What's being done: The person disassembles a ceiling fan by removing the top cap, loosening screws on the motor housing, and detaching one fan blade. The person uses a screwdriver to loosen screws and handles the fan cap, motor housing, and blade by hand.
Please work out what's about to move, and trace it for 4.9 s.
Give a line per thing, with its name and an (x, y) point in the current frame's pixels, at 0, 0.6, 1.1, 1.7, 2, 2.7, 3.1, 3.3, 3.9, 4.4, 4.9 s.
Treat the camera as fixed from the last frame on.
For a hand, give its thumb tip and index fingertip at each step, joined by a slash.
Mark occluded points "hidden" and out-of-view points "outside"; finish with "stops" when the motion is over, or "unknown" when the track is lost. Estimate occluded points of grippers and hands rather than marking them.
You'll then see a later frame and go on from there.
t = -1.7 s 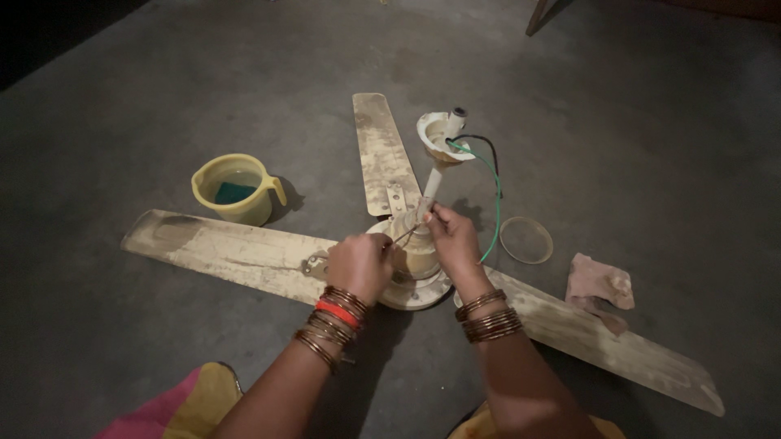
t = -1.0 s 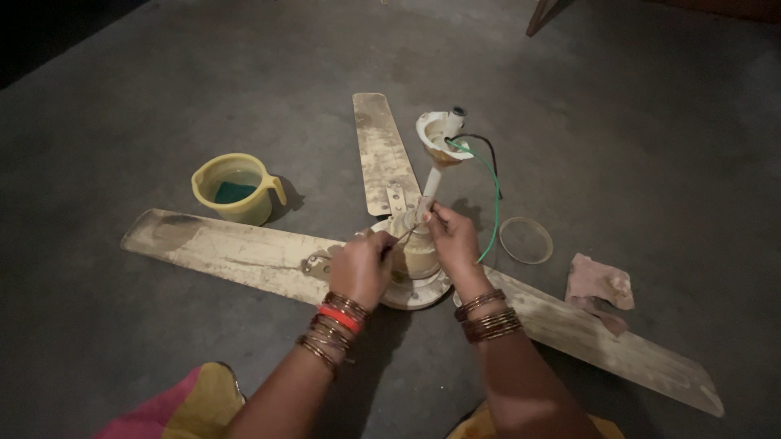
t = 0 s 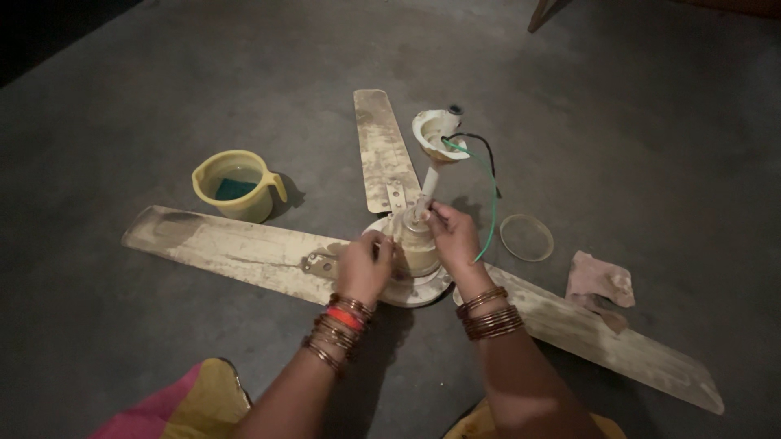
thin metal screwdriver: (393, 230) (395, 204) (395, 206) (356, 255) (374, 266) (410, 289) (402, 272) (398, 272) (383, 268) (350, 257) (359, 267)
stained cream fan blade: (233, 251) (233, 251) (233, 251) (233, 251) (233, 251) (252, 249) (223, 296) (223, 314) (221, 319) (228, 316) (228, 314)
left hand: (390, 242)/(384, 243) (410, 226)/(401, 222) (412, 224)/(399, 227) (346, 241)/(365, 237) (346, 285)/(371, 272) (303, 294)/(312, 291) (329, 313)/(330, 308) stops
right hand: (423, 213)/(424, 204) (422, 213)/(422, 202) (421, 213)/(422, 203) (422, 222)/(431, 203) (406, 291)/(407, 293) (406, 299)/(409, 286) (409, 275)/(412, 271) (403, 274)/(406, 271) (381, 274)/(387, 269) (354, 278)/(367, 280) (361, 280)/(367, 277)

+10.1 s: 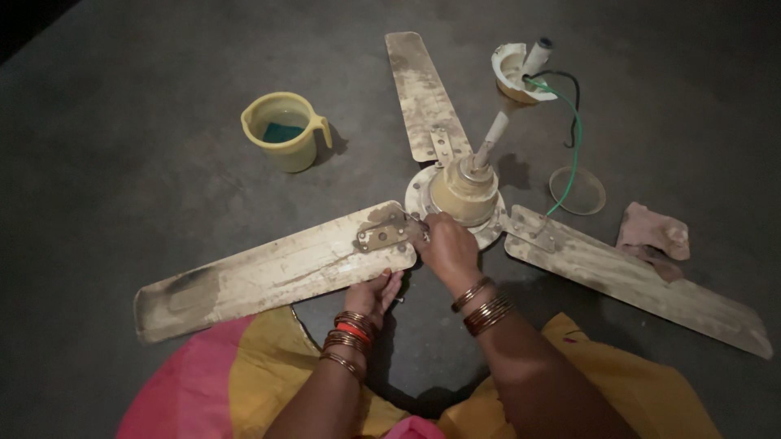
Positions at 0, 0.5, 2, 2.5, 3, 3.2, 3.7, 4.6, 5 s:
thin metal screwdriver: (417, 222) (414, 222) (419, 224) (439, 205) (442, 241) (436, 241) (416, 240) (416, 221) (432, 208)
small dark screw: hidden hidden hidden hidden hidden (419, 262) (361, 229) (276, 201) (277, 201)
left hand: (387, 271)/(386, 265) (388, 271)/(388, 265) (388, 271)/(388, 265) (388, 270)/(385, 263) (396, 269)/(401, 267) (403, 270)/(409, 268) (348, 230)/(345, 225) (267, 200)/(266, 197) (278, 192)/(274, 187)
right hand: (417, 237)/(427, 230) (420, 238)/(426, 229) (421, 236)/(428, 230) (436, 225)/(442, 218) (435, 259)/(433, 254) (425, 256)/(422, 252) (399, 248)/(398, 240) (402, 225)/(401, 227) (421, 218)/(420, 211)

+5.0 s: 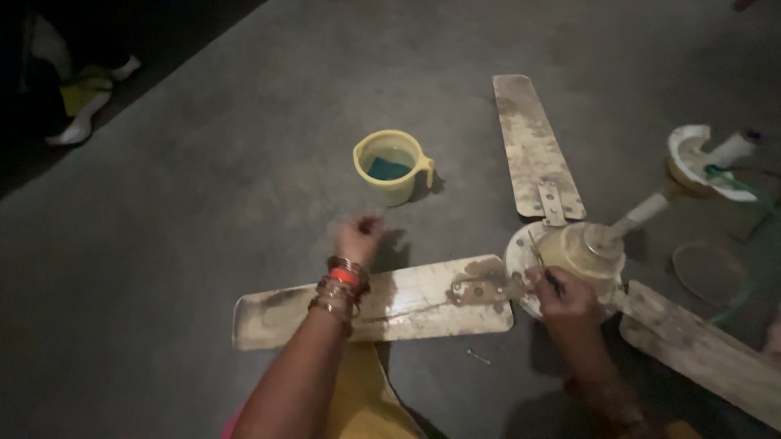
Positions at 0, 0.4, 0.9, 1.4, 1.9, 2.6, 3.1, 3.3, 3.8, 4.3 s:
thin metal screwdriver: (547, 273) (534, 271) (518, 268) (517, 270) (516, 267) (513, 261) (517, 265) (546, 261) (541, 278) (541, 280)
left hand: (384, 229)/(381, 222) (455, 319)/(455, 324) (446, 330)/(453, 332) (437, 324)/(443, 324) (440, 329)/(446, 327) (441, 329)/(448, 329) (441, 327)/(448, 329) (442, 325)/(450, 326) stops
right hand: (534, 281)/(531, 273) (533, 278)/(536, 274) (522, 279)/(530, 281) (522, 283)/(532, 284) (524, 282)/(529, 282) (522, 279)/(532, 281) (527, 284)/(534, 277) (554, 287)/(552, 271) (558, 273)/(566, 280) (557, 271)/(570, 274)

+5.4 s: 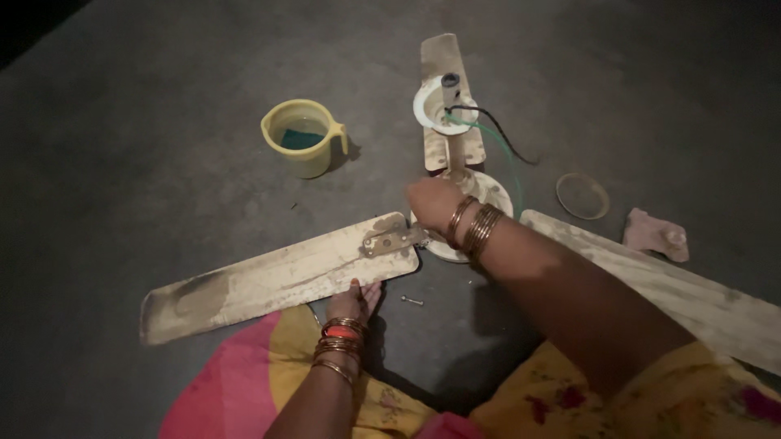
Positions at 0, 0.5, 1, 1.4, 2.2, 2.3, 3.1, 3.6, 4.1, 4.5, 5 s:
right hand: (421, 206)/(422, 206) (411, 200)/(410, 199) (416, 204)/(416, 200) (412, 194)/(413, 190) (424, 182)/(429, 184) (429, 181)/(432, 182) (431, 191)/(441, 181) (439, 188)/(438, 181) (433, 190)/(436, 184) (440, 187)/(442, 182) (430, 186)/(432, 185)

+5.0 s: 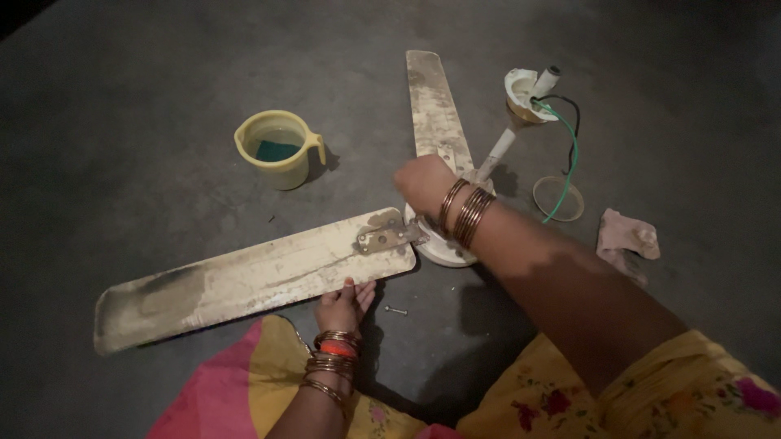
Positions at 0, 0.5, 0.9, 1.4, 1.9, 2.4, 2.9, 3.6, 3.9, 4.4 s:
right hand: (418, 194)/(420, 193) (425, 199)/(432, 198) (433, 204)/(435, 198) (416, 203)/(413, 197) (422, 202)/(429, 196) (416, 192)/(419, 187) (426, 177)/(422, 175) (425, 190)/(426, 186) stops

